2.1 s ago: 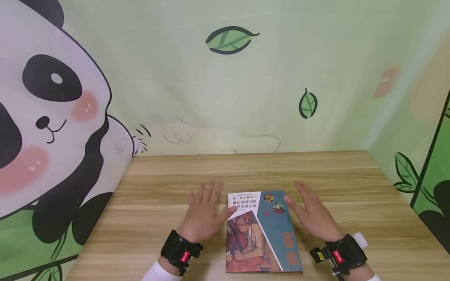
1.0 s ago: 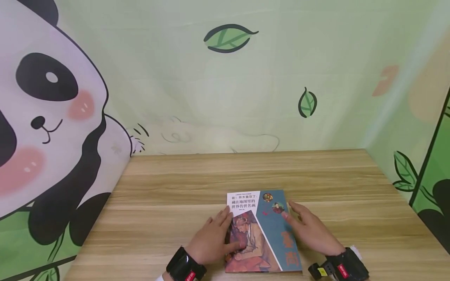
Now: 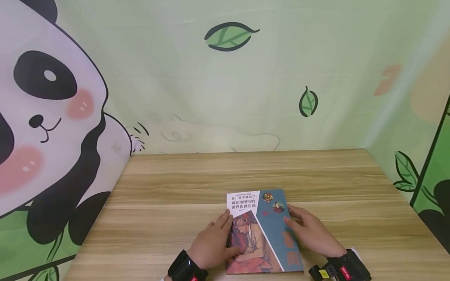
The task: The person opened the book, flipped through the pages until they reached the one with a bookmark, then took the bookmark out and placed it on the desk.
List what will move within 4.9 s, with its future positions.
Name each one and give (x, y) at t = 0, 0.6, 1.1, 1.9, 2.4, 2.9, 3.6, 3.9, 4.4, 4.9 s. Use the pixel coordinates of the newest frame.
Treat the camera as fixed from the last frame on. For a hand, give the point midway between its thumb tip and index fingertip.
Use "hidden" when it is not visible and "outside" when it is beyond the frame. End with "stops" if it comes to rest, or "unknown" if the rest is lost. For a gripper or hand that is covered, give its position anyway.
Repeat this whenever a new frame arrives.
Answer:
illustrated paperback book: (262, 230) (262, 230) (260, 230) (254, 231) (251, 230) (249, 229) (238, 227) (233, 227) (229, 228) (228, 230)
left hand: (235, 225) (234, 225) (227, 220) (227, 206) (223, 201) (221, 208) (197, 211) (191, 214) (185, 217) (188, 222)
right hand: (278, 205) (279, 200) (277, 195) (246, 200) (226, 213) (224, 217) (230, 224) (231, 228) (233, 230) unknown

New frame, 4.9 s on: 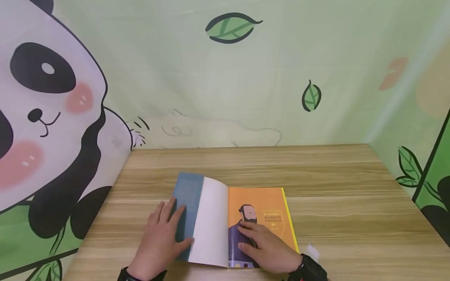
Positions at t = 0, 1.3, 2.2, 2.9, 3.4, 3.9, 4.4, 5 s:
left hand: (189, 217) (230, 228) (233, 230) (233, 230) (233, 230) (232, 228) stops

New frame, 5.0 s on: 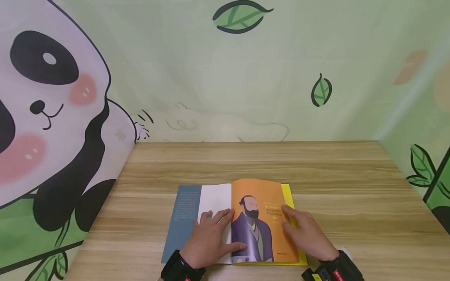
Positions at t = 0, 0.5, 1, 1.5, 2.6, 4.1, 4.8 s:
left hand: (236, 221) (236, 221) (237, 220) (236, 219) (224, 209) (211, 198) (218, 194)
right hand: (275, 208) (269, 209) (266, 207) (263, 205) (252, 205) (235, 208) (227, 213)

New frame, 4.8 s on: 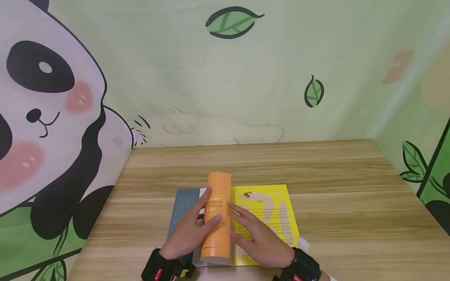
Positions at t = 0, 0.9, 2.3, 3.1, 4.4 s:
left hand: (215, 196) (218, 202) (202, 196) (189, 196) (201, 204)
right hand: (225, 215) (224, 216) (218, 242) stops

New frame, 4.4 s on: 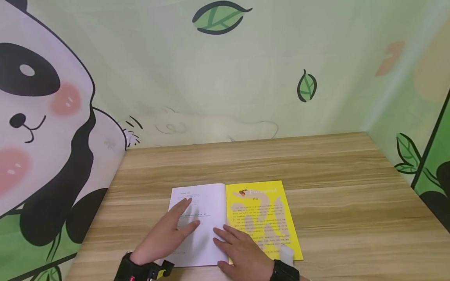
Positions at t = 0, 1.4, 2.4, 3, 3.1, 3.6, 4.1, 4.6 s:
left hand: (195, 203) (224, 203) stops
right hand: (212, 244) (213, 245) (221, 231) (254, 206) (259, 204) (268, 199) (269, 198) (271, 196)

